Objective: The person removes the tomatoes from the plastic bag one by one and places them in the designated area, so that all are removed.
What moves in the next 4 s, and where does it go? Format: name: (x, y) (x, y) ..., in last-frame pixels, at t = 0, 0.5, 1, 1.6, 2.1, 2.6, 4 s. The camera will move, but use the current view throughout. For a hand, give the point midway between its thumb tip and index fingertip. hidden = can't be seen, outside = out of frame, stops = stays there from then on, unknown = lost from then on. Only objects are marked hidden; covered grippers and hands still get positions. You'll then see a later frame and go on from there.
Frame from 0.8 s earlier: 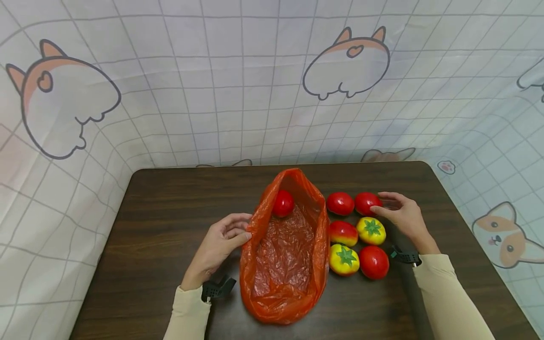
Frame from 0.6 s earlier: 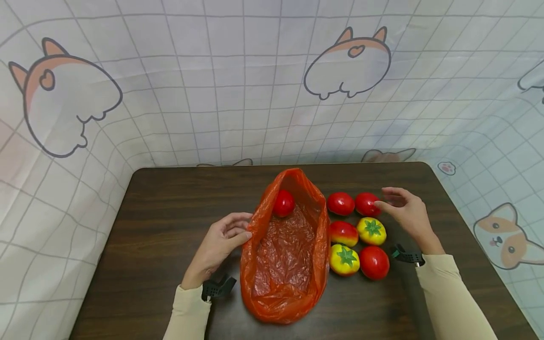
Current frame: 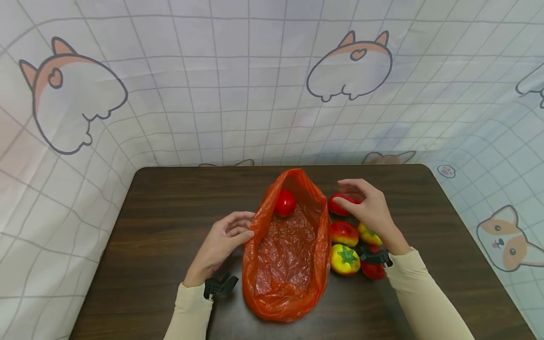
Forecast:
red tomato: (285, 203) (285, 203) (285, 203) (285, 202) (287, 206) (293, 206) (365, 196)
right hand: (334, 191) (295, 194) (283, 194) (281, 200) (284, 203) (293, 203) (364, 193)

